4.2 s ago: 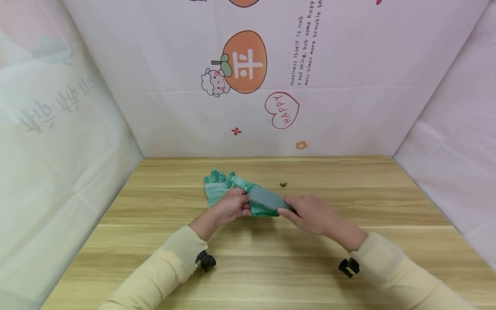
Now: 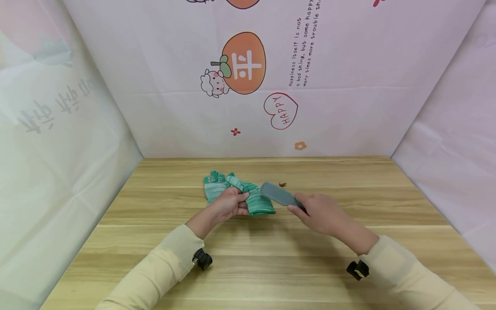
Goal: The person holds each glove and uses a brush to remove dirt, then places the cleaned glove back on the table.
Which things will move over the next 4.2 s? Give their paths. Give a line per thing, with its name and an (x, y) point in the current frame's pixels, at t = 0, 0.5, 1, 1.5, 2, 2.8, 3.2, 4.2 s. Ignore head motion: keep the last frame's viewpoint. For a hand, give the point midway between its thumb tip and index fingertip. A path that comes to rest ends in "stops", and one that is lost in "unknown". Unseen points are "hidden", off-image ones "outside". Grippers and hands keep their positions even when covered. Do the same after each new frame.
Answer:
green knit glove: (250, 195) (250, 195) (249, 194) (247, 192) (245, 185) (248, 178) (248, 176) (254, 178)
gray-blue brush: (284, 198) (280, 203) (284, 203) (293, 195) (304, 188) (318, 187) (324, 188) (322, 189)
left hand: (252, 198) (252, 198) (251, 198) (251, 196) (249, 187) (250, 178) (251, 173) (255, 176)
right hand: (299, 211) (296, 215) (299, 214) (309, 209) (319, 202) (331, 201) stops

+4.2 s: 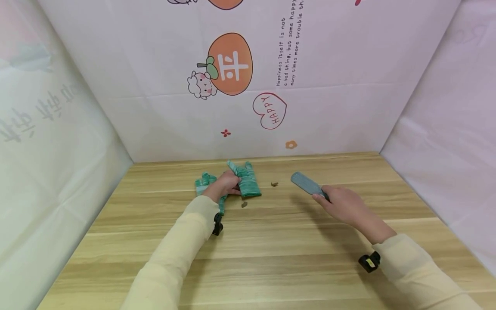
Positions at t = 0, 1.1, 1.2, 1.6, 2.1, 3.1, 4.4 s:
left hand: (246, 177) (245, 175) (244, 174) (243, 172) (240, 171) (239, 169) (238, 184)

